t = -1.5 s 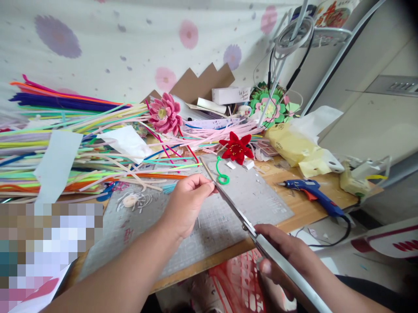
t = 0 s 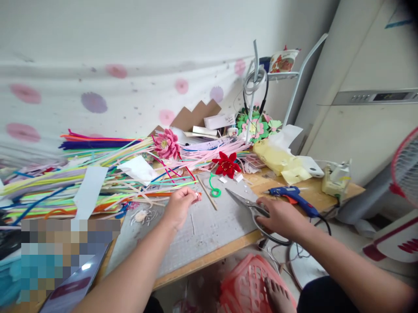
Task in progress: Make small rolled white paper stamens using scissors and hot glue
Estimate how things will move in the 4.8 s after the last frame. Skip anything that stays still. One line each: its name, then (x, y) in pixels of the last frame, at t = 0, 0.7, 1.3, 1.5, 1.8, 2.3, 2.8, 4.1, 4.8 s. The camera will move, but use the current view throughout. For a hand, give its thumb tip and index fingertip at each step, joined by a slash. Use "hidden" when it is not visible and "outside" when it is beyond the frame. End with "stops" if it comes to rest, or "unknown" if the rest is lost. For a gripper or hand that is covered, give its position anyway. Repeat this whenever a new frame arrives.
small white paper snippet: (197, 196) (213, 209) hidden hidden hidden hidden hidden hidden hidden
left hand: (199, 194)/(196, 198) (211, 207)/(208, 212) (215, 208)/(220, 208) (219, 208)/(217, 209) (230, 209)/(228, 209) (227, 250)/(227, 255) (196, 276)/(199, 281) (140, 211)/(142, 212) (196, 230)/(196, 230)
right hand: (261, 217)/(258, 205) (215, 212)/(217, 217) (245, 198)/(252, 202) (248, 198)/(255, 203) (248, 204)/(254, 209) (226, 255)/(231, 252) (212, 285)/(214, 277) (254, 280)/(242, 296) (197, 243)/(194, 234)

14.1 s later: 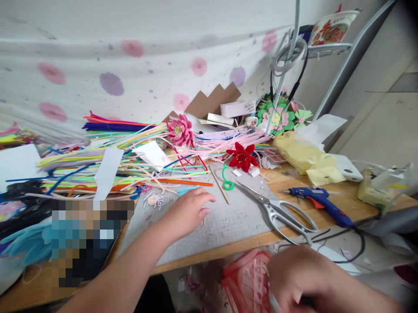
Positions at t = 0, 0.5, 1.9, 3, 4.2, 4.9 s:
left hand: (211, 212)/(220, 206) (255, 241)/(255, 235) (216, 236)/(224, 234) (215, 242)/(223, 249) (225, 260)/(235, 264) (222, 249)/(235, 268)
right hand: (275, 287)/(275, 294) (257, 234)/(259, 244) (243, 264)/(227, 240) (243, 264)/(225, 251) (245, 265)/(230, 242) (250, 256)/(245, 253)

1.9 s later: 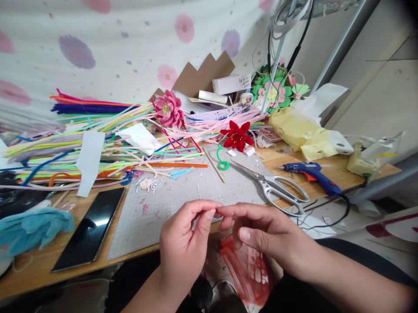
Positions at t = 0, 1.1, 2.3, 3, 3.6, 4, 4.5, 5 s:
left hand: (208, 213)/(216, 209) (208, 219)/(216, 224) (218, 234)/(228, 236) (214, 224)/(228, 240) (230, 258)/(239, 268) (210, 254)/(219, 257) (233, 279)/(242, 277) (253, 282)/(249, 251)
right hand: (237, 236)/(220, 215) (236, 235)/(218, 225) (239, 236)/(223, 216) (243, 227)/(238, 225) (232, 224)/(239, 233) (237, 252)/(228, 247) (245, 248)/(245, 255) (255, 267)/(251, 274)

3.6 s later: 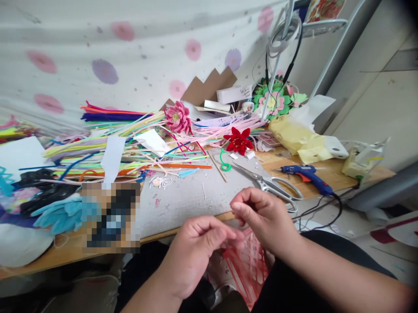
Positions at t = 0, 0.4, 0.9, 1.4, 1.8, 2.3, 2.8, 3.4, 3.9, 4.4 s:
curled green pipe cleaner: (225, 164) (225, 164) (225, 164) (225, 164) (225, 164) (225, 164) (225, 164) (225, 164) (224, 150) (218, 154)
left hand: (227, 227)/(234, 235) (213, 224)/(220, 226) (228, 237)/(235, 239) (244, 244)/(243, 227) (198, 216)/(226, 225) (253, 291)/(261, 261) (205, 174)/(213, 166) (195, 157)/(198, 156) (187, 154)/(188, 153) (183, 154)/(184, 152)
right hand: (230, 205)/(235, 213) (233, 223)/(226, 219) (238, 219)/(238, 225) (245, 231)/(242, 238) (235, 259)/(223, 215) (237, 286)/(213, 234) (274, 165)/(269, 169) (222, 153)/(217, 152) (217, 136)/(214, 139) (204, 179)/(200, 179)

